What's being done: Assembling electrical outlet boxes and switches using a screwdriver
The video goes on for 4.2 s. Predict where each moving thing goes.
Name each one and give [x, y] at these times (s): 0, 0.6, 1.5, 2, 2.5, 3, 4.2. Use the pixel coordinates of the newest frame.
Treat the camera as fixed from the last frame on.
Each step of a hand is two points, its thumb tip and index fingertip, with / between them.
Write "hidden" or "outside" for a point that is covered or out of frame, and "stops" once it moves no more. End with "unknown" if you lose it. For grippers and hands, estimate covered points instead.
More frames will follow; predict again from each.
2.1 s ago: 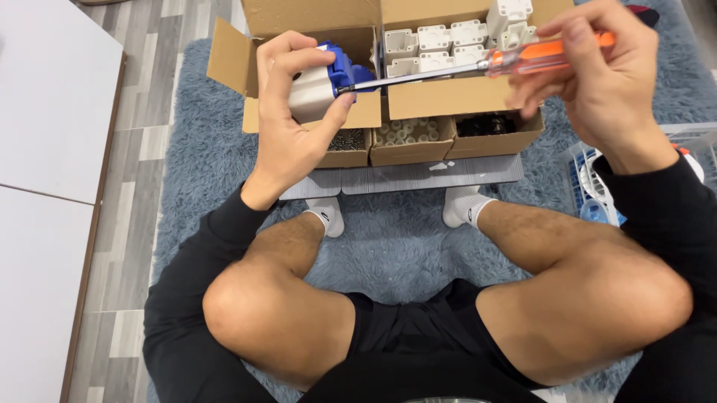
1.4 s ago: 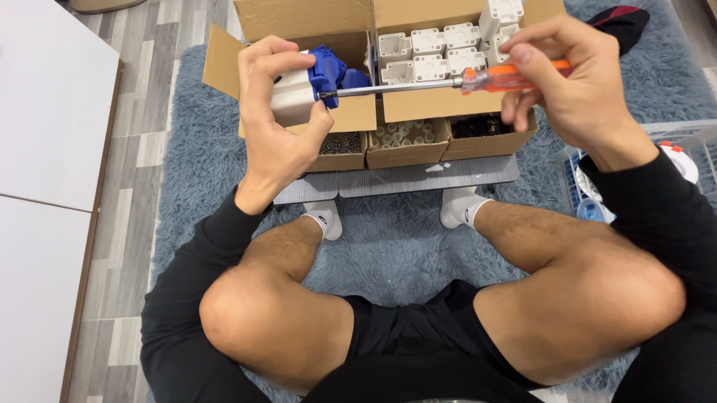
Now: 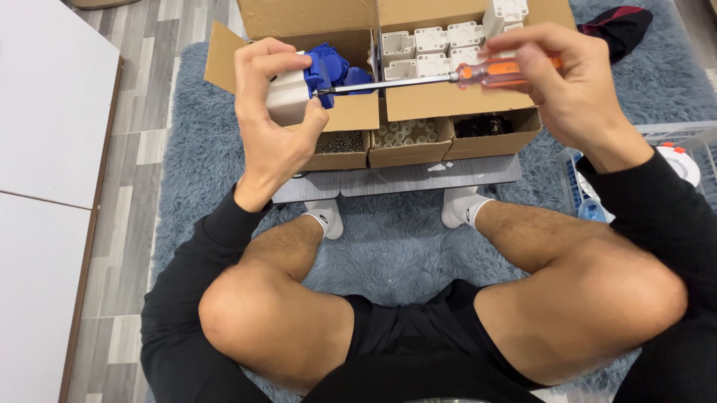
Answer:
white outlet box with blue cover: [298, 90] [298, 90] [297, 87] [290, 89] [288, 109] [299, 125] [309, 111]
orange-handled screwdriver: [454, 77] [455, 79] [449, 72] [448, 71] [444, 78] [425, 75] [457, 65]
left hand: [316, 105]/[305, 63] [316, 106]/[308, 64] [318, 91]/[305, 64] [316, 92]/[295, 69] [319, 115]/[305, 98] [322, 135]/[315, 120] [350, 115]/[320, 82]
right hand: [519, 53]/[497, 44] [517, 45]/[499, 53] [504, 69]/[496, 53] [497, 73]/[493, 55] [487, 75]/[482, 64] [478, 69]/[478, 63] [526, 56]/[520, 41]

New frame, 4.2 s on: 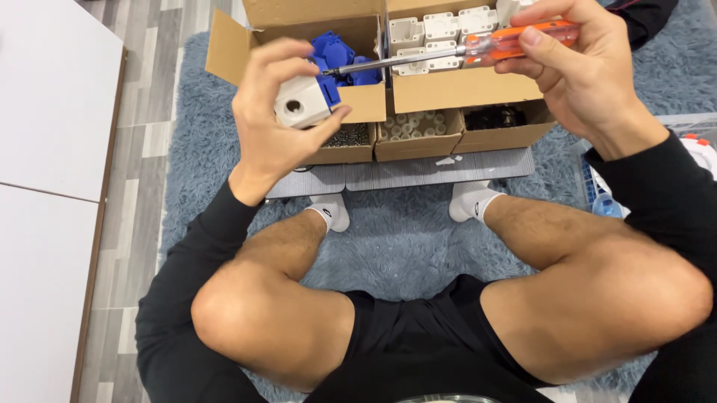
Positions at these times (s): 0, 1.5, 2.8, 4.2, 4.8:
white outlet box with blue cover: [305, 101] [313, 106] stops
orange-handled screwdriver: [459, 50] [461, 60] [463, 76] [464, 66] [464, 66]
left hand: [348, 105]/[315, 71] [343, 111]/[330, 89] [346, 120]/[341, 92] [343, 120]/[336, 92] [344, 123]/[334, 92]
right hand: [531, 39]/[526, 23] [530, 33]/[521, 29] [534, 24]/[501, 48] [519, 69]/[525, 27] [515, 79]/[520, 26]

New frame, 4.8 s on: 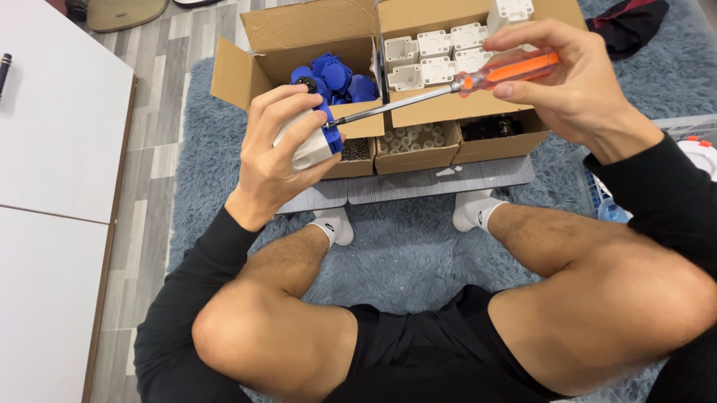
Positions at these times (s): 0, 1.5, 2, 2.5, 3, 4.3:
white outlet box with blue cover: [310, 135] [307, 132] [309, 133] [312, 137] [309, 154] [334, 100]
orange-handled screwdriver: [451, 87] [450, 82] [450, 80] [454, 76] [453, 72] [417, 89]
left hand: [339, 145]/[327, 118] [334, 137]/[325, 114] [331, 138]/[333, 121] [325, 139]/[329, 115] [315, 162]/[316, 137] [316, 96]/[319, 75]
right hand: [502, 98]/[503, 49] [509, 73]/[503, 56] [508, 71]/[501, 55] [509, 68]/[503, 55] [514, 63]/[512, 49] [460, 107]/[439, 83]

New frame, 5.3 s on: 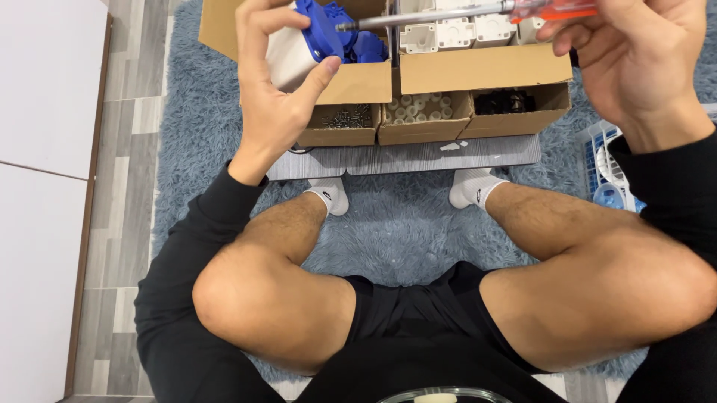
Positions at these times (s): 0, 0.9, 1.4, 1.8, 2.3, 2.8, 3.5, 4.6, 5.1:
white outlet box with blue cover: [300, 47] [308, 53] [310, 56] [310, 57] [309, 60] [310, 59] [309, 58] [307, 49] [308, 42]
orange-handled screwdriver: [493, 9] [479, 32] [471, 50] [469, 53] [469, 58] [466, 60] [464, 62] [455, 57] [455, 48]
left hand: [339, 64]/[306, 27] [340, 74]/[331, 46] [338, 80]/[334, 49] [332, 85]/[328, 55] [334, 85]/[331, 68] [331, 85]/[329, 58] [329, 86]/[331, 60] [325, 78]/[325, 59] [322, 73]/[325, 56]
right hand: outside [573, 0]/outside [546, 9]/[535, 49] [530, 62]/[534, 33] [538, 31]/[534, 2] [542, 18]/[514, 29] [522, 41]/[508, 49] [517, 28]/[493, 47] [518, 15]/[496, 28]

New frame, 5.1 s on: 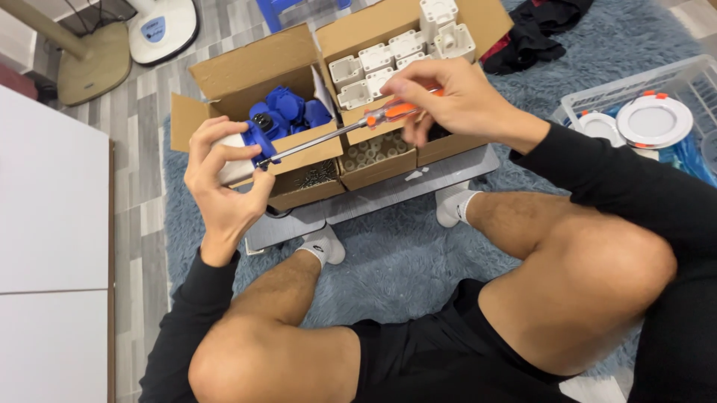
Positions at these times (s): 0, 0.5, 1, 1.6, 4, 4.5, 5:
white outlet box with blue cover: [242, 153] [241, 152] [243, 159] [241, 159] [243, 210] [267, 237] [267, 237]
orange-handled screwdriver: [361, 123] [361, 121] [365, 123] [367, 120] [391, 123] [341, 171] [336, 178]
left hand: [261, 172]/[258, 160] [258, 172]/[256, 159] [263, 176]/[260, 162] [265, 164]/[254, 160] [249, 241]/[218, 238] [313, 268]/[308, 257] [309, 259]/[309, 259]
right hand: [396, 89]/[388, 100] [397, 83]/[388, 100] [400, 86]/[392, 104] [410, 108]/[407, 100] [443, 115]/[436, 105] [380, 152]/[372, 146] [370, 160]/[365, 152]

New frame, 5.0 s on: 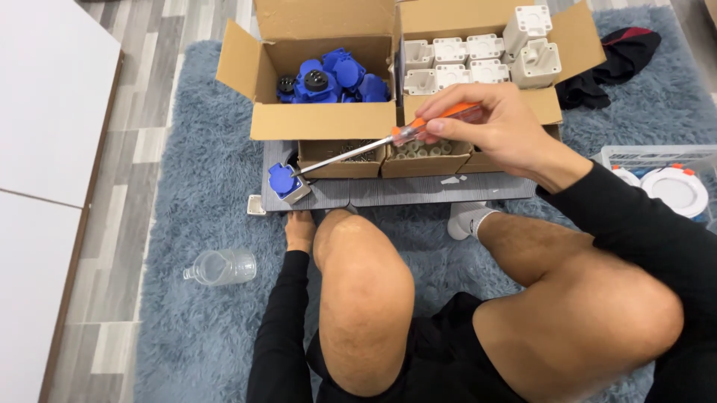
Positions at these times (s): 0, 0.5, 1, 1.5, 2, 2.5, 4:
white outlet box with blue cover: [288, 184] [288, 184] [288, 184] [285, 183] [282, 183] [249, 179] [307, 112]
orange-handled screwdriver: [393, 137] [394, 127] [402, 106] [404, 109] [405, 105] [411, 101] [480, 86]
left hand: [308, 216]/[308, 216] [317, 238]/[312, 233] [298, 192]/[298, 184] [318, 147]/[321, 137] [317, 193]/[268, 164] [271, 182]/[229, 160] [332, 123]/[316, 95]
right hand: [434, 127]/[431, 118] [435, 119]/[431, 111] [449, 102]/[444, 94] [453, 103]/[449, 94] [453, 104]/[449, 95] [463, 97]/[459, 85] [550, 82]/[561, 56]

